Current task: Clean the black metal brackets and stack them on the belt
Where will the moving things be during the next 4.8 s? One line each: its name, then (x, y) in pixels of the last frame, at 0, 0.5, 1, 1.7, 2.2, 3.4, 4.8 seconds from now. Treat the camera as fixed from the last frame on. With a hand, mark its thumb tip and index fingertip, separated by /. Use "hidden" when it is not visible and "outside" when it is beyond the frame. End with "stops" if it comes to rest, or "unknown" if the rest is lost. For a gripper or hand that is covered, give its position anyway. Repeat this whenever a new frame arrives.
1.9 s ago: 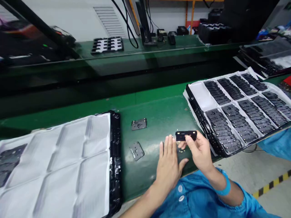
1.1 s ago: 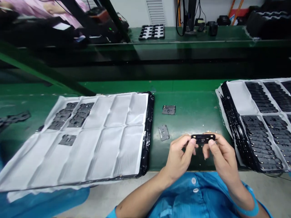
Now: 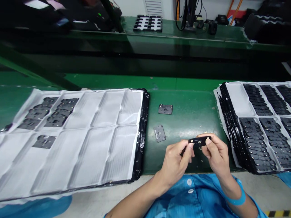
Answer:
left hand: (192, 144)/(192, 157) (193, 145)/(192, 157) (193, 144)/(192, 156) (191, 140)/(191, 151) (189, 137)/(190, 144) (191, 140)/(194, 139) (189, 136)/(192, 140)
right hand: (205, 139)/(197, 141) (205, 137)/(197, 142) (205, 139)/(196, 140) (203, 139)/(196, 137) (201, 143)/(195, 143) (203, 141)/(197, 143) (201, 145)/(195, 140)

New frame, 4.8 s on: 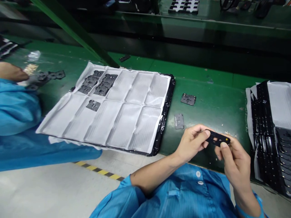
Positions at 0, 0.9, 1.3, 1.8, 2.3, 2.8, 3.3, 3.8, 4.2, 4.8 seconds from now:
black metal bracket: (217, 139) (215, 138) (215, 137) (214, 138) (212, 139) (188, 102) stops
black metal bracket: (179, 121) (179, 121) (179, 121) (179, 121) (179, 121) (179, 121) (179, 121) (179, 121) (179, 121) (197, 131)
left hand: (213, 131)/(213, 136) (214, 135)/(208, 139) (212, 135)/(208, 139) (211, 136)/(208, 141) (210, 138)/(208, 142) (182, 102)/(185, 101) (180, 105)/(183, 97) (183, 107)/(185, 99) (183, 109)/(182, 104) (191, 130)/(192, 135)
right hand: (222, 144)/(216, 138) (222, 135)/(216, 136) (223, 134)/(216, 136) (220, 136)/(214, 135) (219, 135)/(211, 137) (208, 133)/(207, 128) (211, 134)/(209, 130) (215, 136)/(210, 131) (218, 137)/(211, 131) (207, 131)/(199, 130)

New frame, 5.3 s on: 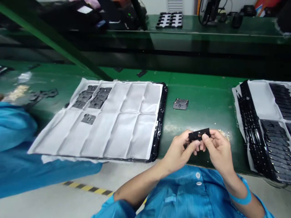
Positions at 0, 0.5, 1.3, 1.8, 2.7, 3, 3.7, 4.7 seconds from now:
black metal bracket: (199, 134) (199, 136) (202, 135) (205, 134) (205, 135) (204, 135) stops
left hand: (199, 143)/(196, 144) (197, 133)/(190, 144) (202, 138)/(200, 146) (199, 139)/(198, 145) (200, 140)/(199, 144) (199, 140)/(197, 144) stops
right hand: (203, 134)/(202, 137) (204, 138)/(203, 137) (206, 132)/(202, 132) (207, 132)/(203, 134) (207, 132)/(203, 137) (208, 134)/(202, 137) (208, 135)/(202, 135) (210, 138)/(202, 135)

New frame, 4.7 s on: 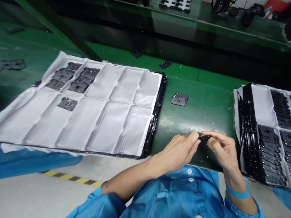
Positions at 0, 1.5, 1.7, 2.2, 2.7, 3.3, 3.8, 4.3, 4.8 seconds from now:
black metal bracket: (204, 139) (200, 137) (201, 136) (199, 133) (200, 135) (198, 137) (199, 138) (199, 142) (198, 143)
left hand: (198, 141)/(195, 147) (192, 136)/(189, 142) (191, 141)/(194, 143) (193, 130)/(200, 131) (194, 131)/(201, 132) (194, 131)/(199, 134) (195, 134)/(201, 136) (194, 140)/(202, 138) (194, 141)/(200, 139)
right hand: (209, 140)/(201, 136) (205, 142)/(202, 138) (209, 140)/(206, 137) (206, 136)/(204, 130) (206, 138)/(204, 132) (205, 139)/(201, 132) (206, 135)/(201, 136) (206, 135)/(203, 140) (205, 137)/(200, 141)

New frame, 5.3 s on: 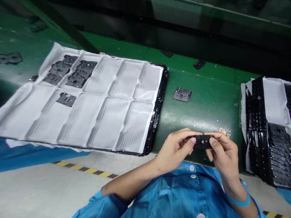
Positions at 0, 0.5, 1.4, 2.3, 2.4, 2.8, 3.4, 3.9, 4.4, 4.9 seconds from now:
black metal bracket: (202, 142) (203, 144) (203, 141) (195, 131) (195, 127) (191, 124) (179, 101) stops
black metal bracket: (199, 64) (199, 64) (199, 64) (199, 64) (199, 64) (199, 64) (199, 64) (231, 65) outside (244, 138)
left hand: (199, 140)/(204, 139) (199, 142)/(205, 141) (187, 141)/(193, 140) (189, 123)/(188, 125) (186, 117)/(185, 120) (190, 118)/(188, 122) (176, 96)/(178, 93) (226, 77)/(222, 68) (226, 98)/(226, 101) (216, 145)/(210, 141)
right hand: (209, 137)/(203, 138) (211, 138)/(206, 140) (211, 134)/(207, 136) (203, 131)/(200, 127) (200, 130)/(198, 124) (197, 124)/(195, 120) (197, 130)/(193, 123) (202, 133)/(197, 126) (232, 131)/(225, 121) (219, 137)/(210, 129)

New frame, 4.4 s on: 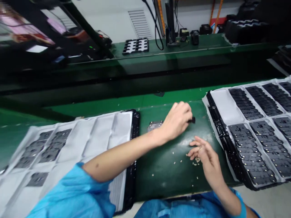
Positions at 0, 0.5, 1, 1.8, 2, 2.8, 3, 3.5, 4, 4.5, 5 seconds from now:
black metal bracket: (191, 120) (169, 164) (165, 169) (165, 173) (165, 171) (162, 176) (160, 177) (163, 173) (164, 167) (162, 170) (159, 173)
left hand: (188, 117)/(190, 120) (188, 168)/(185, 166) (180, 163)/(177, 177) (180, 165)/(179, 182) (180, 164)/(179, 180) (169, 160)/(178, 164) (167, 163)/(178, 165) (171, 162)/(180, 164) (172, 163)/(178, 155) (169, 161)/(178, 159) (170, 157)/(177, 159)
right hand: (200, 147)/(195, 139) (187, 160)/(183, 152) (188, 158)/(184, 154) (185, 160)/(181, 164) (186, 160)/(181, 163) (186, 164)/(184, 167) (185, 164)/(183, 167) (185, 162)/(184, 165) (186, 158)/(188, 160) (186, 162)/(185, 163) (184, 166)/(181, 166)

